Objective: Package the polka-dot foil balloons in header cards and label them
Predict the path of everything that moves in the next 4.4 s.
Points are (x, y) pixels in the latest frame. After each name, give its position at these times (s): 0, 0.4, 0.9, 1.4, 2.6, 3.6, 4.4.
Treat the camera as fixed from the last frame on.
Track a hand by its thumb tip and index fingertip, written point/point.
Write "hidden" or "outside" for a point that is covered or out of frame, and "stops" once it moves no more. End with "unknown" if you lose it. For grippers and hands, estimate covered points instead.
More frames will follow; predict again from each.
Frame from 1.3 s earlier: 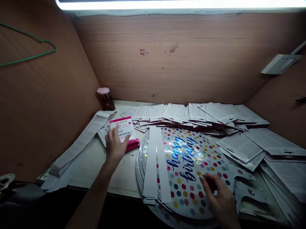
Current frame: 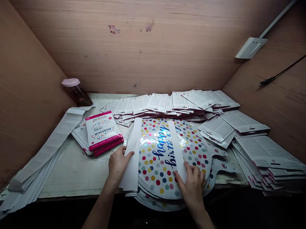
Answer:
white paper strip: (177, 151) (176, 155) (187, 155) stops
white paper strip: hidden (148, 158) (156, 156) (159, 156) (166, 155) (173, 154) (171, 144)
white paper strip: hidden hidden hidden hidden hidden (159, 152) (164, 140)
left hand: (131, 151)/(128, 150) (150, 153)/(148, 151) (159, 153)/(155, 151) (156, 154)/(154, 151) (168, 157)/(163, 153) (160, 153)/(155, 151) (144, 159)/(141, 153)
right hand: (176, 171)/(184, 163) (180, 165)/(184, 167) (159, 161)/(164, 167) (161, 159)/(163, 166) (167, 159)/(169, 166) (172, 156)/(174, 167) (162, 171)/(163, 161)

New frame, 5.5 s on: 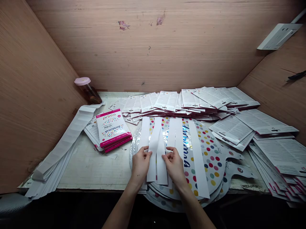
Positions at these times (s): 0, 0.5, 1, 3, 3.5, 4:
white paper strip: (162, 153) (163, 149) (171, 139) stops
white paper strip: (153, 149) (151, 145) (158, 139) stops
bunch of pink-edged balloon packs: (267, 123) (267, 123) (267, 123) (263, 119) outside (290, 197)
left hand: (152, 151)/(151, 148) (149, 152)/(145, 146) (164, 161)/(167, 151) unknown
right hand: (163, 153)/(166, 149) (165, 153)/(169, 148) (170, 168)/(170, 153) (252, 126)/(254, 123) outside (291, 211)/(263, 191)

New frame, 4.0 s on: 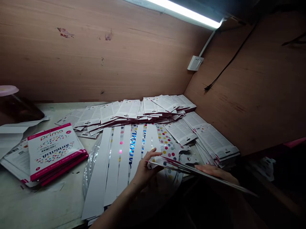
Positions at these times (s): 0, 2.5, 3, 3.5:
white paper strip: (157, 146) (157, 146) (157, 146) (157, 169)
bunch of pink-edged balloon packs: (196, 172) (175, 165) (157, 147) (156, 148)
left hand: (164, 167)/(162, 153) (158, 166)/(155, 156) (154, 168)/(158, 153) (154, 166)/(158, 153)
right hand: (209, 181)/(196, 172) (188, 164)/(190, 155) (162, 143)/(165, 139) (149, 123)/(151, 124)

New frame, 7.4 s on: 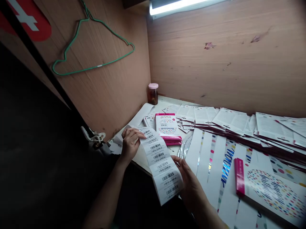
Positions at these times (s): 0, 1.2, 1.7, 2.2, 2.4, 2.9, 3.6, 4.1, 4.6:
barcode label backing strip: (160, 164) (131, 160) (127, 159) (128, 168) (128, 167) (124, 164) (128, 165) (126, 167) (130, 167)
barcode sticker: hidden hidden hidden hidden (156, 173) (146, 175) (144, 191) hidden hidden
barcode sticker: hidden hidden hidden hidden hidden hidden hidden (147, 174) (155, 167)
left hand: (139, 136)/(146, 138) (155, 199)/(153, 173) (152, 185)/(148, 184) (160, 177)/(159, 183) (160, 177)/(162, 183) (152, 149)/(150, 155) (161, 165)/(167, 165) (160, 154)/(163, 168) (167, 148)/(160, 161)
right hand: (180, 158)/(171, 159) (154, 202)/(163, 204) (167, 192)/(172, 177) (160, 176)/(157, 174) (160, 177)/(156, 177) (153, 189)/(145, 185) (162, 160)/(158, 159) (167, 168)/(160, 169) (145, 186)/(140, 193)

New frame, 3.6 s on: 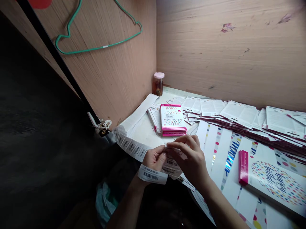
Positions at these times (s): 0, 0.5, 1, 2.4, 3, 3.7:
barcode label backing strip: (137, 150) (136, 151) (138, 152) (139, 151) (140, 141) (138, 143)
barcode sticker: (153, 175) hidden hidden (154, 185) (155, 159) (149, 168)
barcode sticker: hidden (155, 160) (162, 154) (158, 161) (153, 138) (152, 147)
barcode sticker: hidden hidden hidden hidden (151, 178) (142, 179)
left hand: (170, 152)/(175, 152) (169, 141)/(171, 155) (176, 137)/(167, 148) (175, 141)/(167, 144) (160, 121)/(159, 123) (162, 127)/(163, 125)
right hand: (171, 147)/(167, 145) (175, 155)/(168, 156) (154, 170)/(149, 176) (188, 160)/(186, 159) (156, 173)/(166, 171) (177, 145)/(176, 141)

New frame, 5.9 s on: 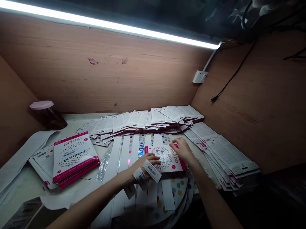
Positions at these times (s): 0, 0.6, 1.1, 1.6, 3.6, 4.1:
white paper strip: (167, 189) (167, 185) (167, 189) (167, 187) (164, 170) (163, 161)
barcode sticker: (141, 178) (143, 178) (148, 178) (147, 179) (146, 171) (146, 171)
barcode sticker: (152, 170) (153, 174) (156, 171) (155, 174) (153, 166) (164, 173)
barcode sticker: (130, 190) (133, 186) (138, 187) (137, 186) (138, 178) (138, 177)
left hand: (157, 176)/(161, 166) (158, 174)/(162, 168) (157, 175)/(163, 165) (158, 171)/(163, 165) (157, 169)/(160, 165) (156, 174)/(161, 165)
right hand: (170, 145)/(171, 144) (161, 145)/(161, 145) (171, 197)/(167, 186) (176, 199)/(170, 198) (154, 159)/(151, 157) (165, 161)/(165, 162)

